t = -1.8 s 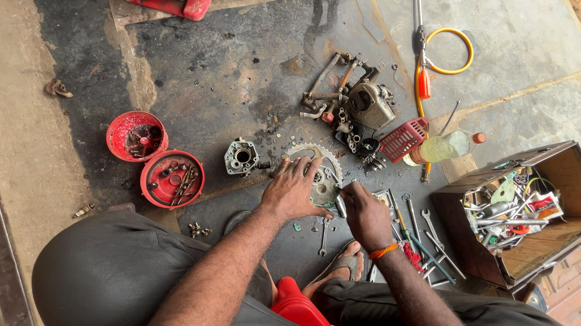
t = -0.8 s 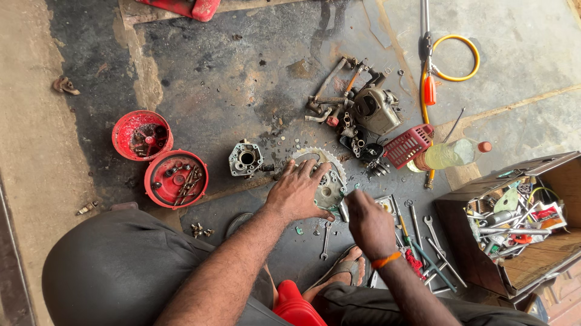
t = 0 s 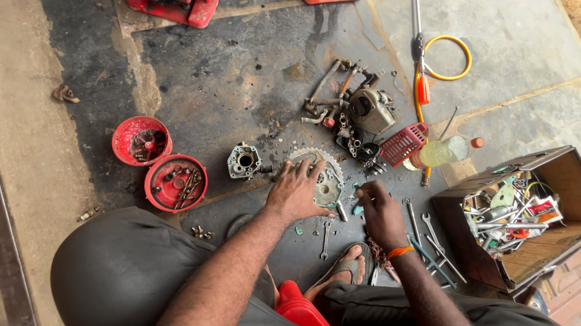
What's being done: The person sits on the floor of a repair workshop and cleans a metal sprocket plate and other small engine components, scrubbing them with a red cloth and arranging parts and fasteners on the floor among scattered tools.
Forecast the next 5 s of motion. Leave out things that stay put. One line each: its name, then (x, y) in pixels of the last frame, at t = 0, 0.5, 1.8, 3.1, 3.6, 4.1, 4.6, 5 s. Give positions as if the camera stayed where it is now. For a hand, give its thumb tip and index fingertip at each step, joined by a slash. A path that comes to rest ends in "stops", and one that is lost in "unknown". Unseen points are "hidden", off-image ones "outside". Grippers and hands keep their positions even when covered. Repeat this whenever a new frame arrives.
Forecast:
small green-handled scraper: (357, 188) (341, 197) (338, 205) (341, 194) (341, 197) (341, 200) stops
right hand: (359, 195)/(362, 195) (342, 202)/(345, 207) (338, 211)/(340, 211) (344, 199)/(344, 197) (346, 201)/(345, 202) (344, 205)/(345, 204) (343, 199)/(344, 205) (343, 206)/(345, 205)

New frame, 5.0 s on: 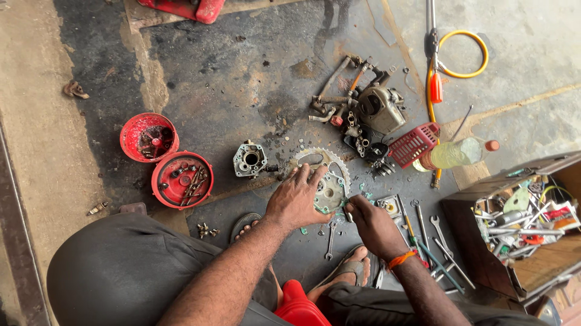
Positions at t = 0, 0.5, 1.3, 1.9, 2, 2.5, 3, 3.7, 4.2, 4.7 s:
small green-handled scraper: (345, 204) (348, 200) (348, 198) (346, 196) (346, 195) (347, 191) (350, 186) (350, 186) (350, 184) (349, 191)
left hand: (330, 219)/(322, 165) (337, 214)/(320, 162) (339, 212)/(319, 160) (331, 212)/(321, 160) (333, 214)/(320, 161) (337, 221)/(320, 163) (346, 216)/(321, 163) stops
right hand: (349, 208)/(351, 207) (349, 204)/(350, 208) (346, 199)/(347, 205) (345, 200)/(349, 200) (346, 193)/(350, 197) (351, 195)/(351, 193) (354, 191)/(353, 193) (351, 192)/(352, 191) (354, 188)/(355, 188) (350, 197)/(352, 198)

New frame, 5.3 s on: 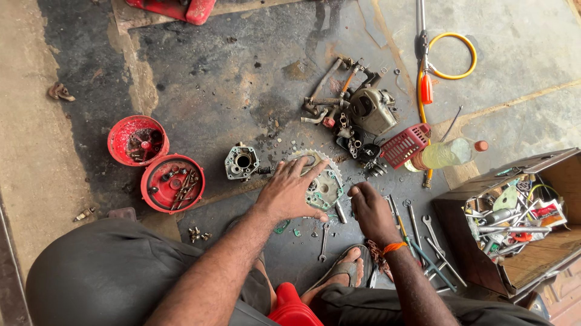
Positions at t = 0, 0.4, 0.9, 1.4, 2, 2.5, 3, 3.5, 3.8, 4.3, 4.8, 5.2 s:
small green-handled scraper: (350, 191) (330, 194) (329, 190) (349, 182) (351, 199) (344, 190) (344, 190) (343, 200) (342, 197) (343, 194) (343, 192) (345, 190)
left hand: (324, 225)/(323, 159) (319, 223)/(315, 154) (317, 212)/(317, 156) (325, 214)/(312, 153) (327, 209)/(318, 152) (328, 212)/(319, 159) (326, 215)/(320, 161) (327, 213)/(318, 161) (327, 213)/(317, 161) (333, 212)/(316, 158) stops
right hand: (352, 189)/(350, 196) (316, 200)/(327, 186) (315, 194)/(325, 184) (334, 181)/(339, 179) (350, 198)/(344, 203) (347, 194)/(350, 195) (346, 196)/(349, 198) (345, 204)/(350, 206) (345, 201)/(348, 202) (344, 200)/(348, 202) (345, 197)/(349, 200) (347, 192)/(350, 197)

